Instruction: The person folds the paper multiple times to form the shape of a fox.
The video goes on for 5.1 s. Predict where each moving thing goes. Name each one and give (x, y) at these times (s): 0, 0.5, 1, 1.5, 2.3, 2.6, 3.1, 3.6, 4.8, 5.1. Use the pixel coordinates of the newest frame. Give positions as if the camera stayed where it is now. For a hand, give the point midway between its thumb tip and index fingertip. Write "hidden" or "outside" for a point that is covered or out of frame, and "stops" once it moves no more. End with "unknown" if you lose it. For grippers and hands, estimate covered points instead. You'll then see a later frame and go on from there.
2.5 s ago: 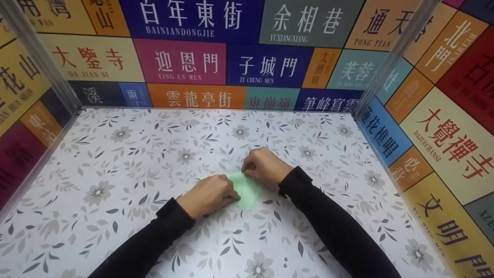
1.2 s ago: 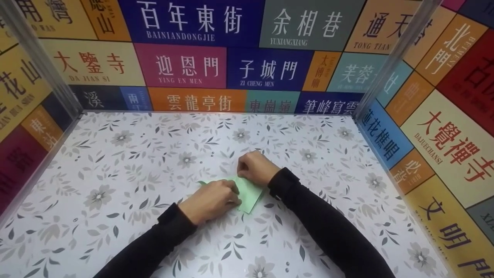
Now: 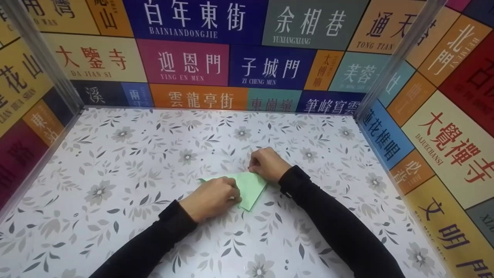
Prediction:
right hand: (256, 165) (263, 164) (273, 163) (284, 161) (284, 161) (280, 159) (263, 163) (259, 174) (259, 180) (258, 182)

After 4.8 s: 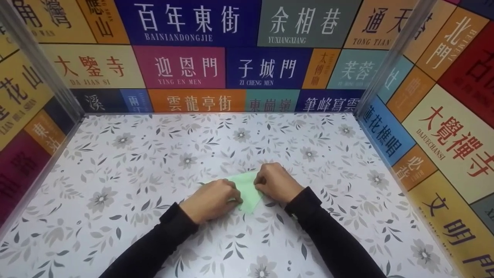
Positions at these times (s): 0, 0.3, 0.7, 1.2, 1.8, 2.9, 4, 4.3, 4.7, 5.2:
left hand: (245, 199) (245, 199) (245, 200) (244, 179) (251, 169) (245, 169) (238, 171) (236, 171) (233, 172) (230, 172)

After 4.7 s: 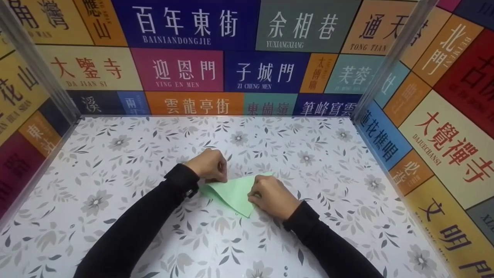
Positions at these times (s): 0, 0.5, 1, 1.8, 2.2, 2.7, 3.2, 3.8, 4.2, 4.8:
left hand: (230, 175) (226, 175) (220, 177) (211, 179) (204, 181) (200, 181) (200, 181) (208, 180) (225, 179) (238, 181)

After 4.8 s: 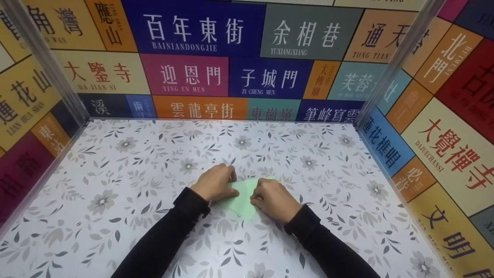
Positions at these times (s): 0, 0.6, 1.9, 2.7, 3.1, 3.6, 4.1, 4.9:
light green folded paper: (243, 196) (243, 195) (243, 184) (247, 180) (248, 180) (248, 183) (248, 184) (241, 176)
left hand: (241, 184) (239, 181) (242, 168) (249, 169) (251, 170) (252, 172) (252, 172) (241, 165)
right hand: (256, 197) (256, 197) (267, 169) (258, 169) (260, 173) (259, 174) (258, 174) (265, 168)

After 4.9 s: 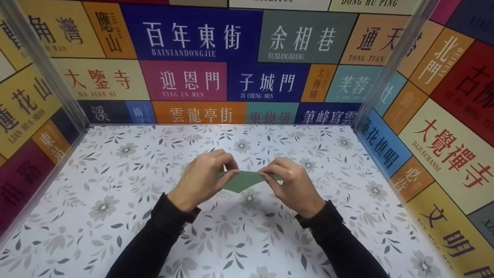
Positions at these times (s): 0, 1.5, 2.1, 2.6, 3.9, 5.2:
light green folded paper: (242, 179) (232, 169) (233, 169) (242, 178) (250, 183) (249, 183)
left hand: (242, 168) (228, 159) (230, 160) (241, 168) (251, 174) (249, 172)
right hand: (265, 171) (282, 159) (283, 155) (266, 166) (263, 175) (264, 174)

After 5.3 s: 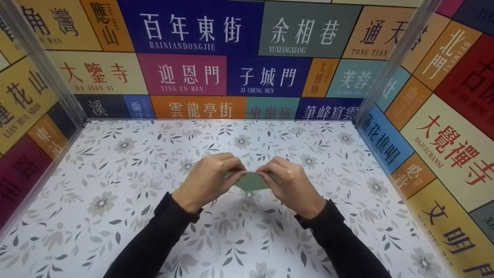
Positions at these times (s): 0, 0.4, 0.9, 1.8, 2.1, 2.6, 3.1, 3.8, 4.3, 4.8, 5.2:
light green folded paper: (249, 180) (251, 175) (256, 169) (261, 165) (261, 167) (257, 173) (252, 181) (246, 189) (244, 190) (239, 194) (239, 195)
left hand: (250, 169) (241, 164) (229, 155) (213, 145) (218, 145) (239, 160) (247, 171) (246, 171) (241, 171) (238, 176) (237, 178)
right hand: (264, 171) (268, 168) (276, 162) (283, 156) (280, 158) (274, 163) (267, 168) (261, 172) (260, 174) (248, 195) (248, 200)

